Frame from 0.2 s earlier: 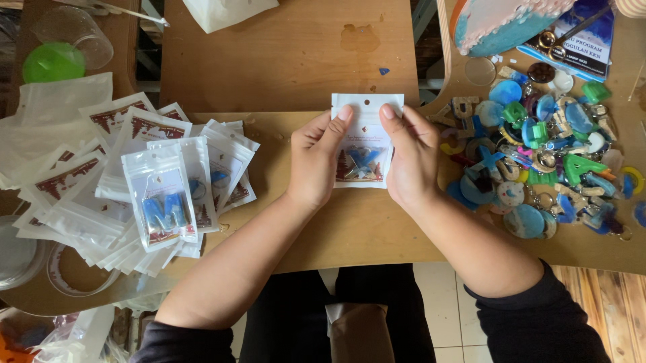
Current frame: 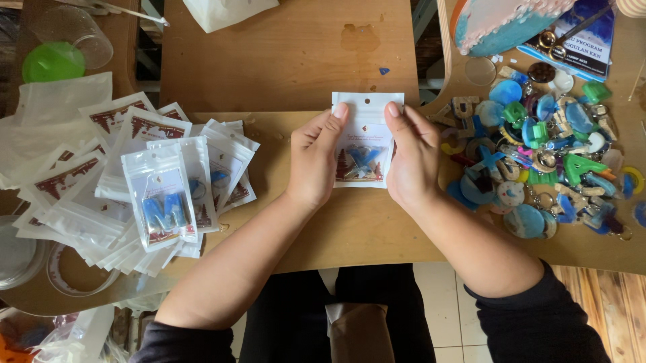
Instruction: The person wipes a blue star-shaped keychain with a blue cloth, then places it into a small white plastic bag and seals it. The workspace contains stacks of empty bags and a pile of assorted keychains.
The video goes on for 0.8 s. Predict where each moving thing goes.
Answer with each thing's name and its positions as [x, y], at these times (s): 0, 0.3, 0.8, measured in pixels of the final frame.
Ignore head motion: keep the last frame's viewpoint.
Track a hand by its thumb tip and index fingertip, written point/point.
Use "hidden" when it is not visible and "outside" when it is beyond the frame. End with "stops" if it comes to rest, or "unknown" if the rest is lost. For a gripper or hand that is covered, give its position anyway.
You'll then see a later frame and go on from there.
left hand: [344, 108]/[361, 115] [340, 104]/[361, 111] [338, 96]/[358, 116]

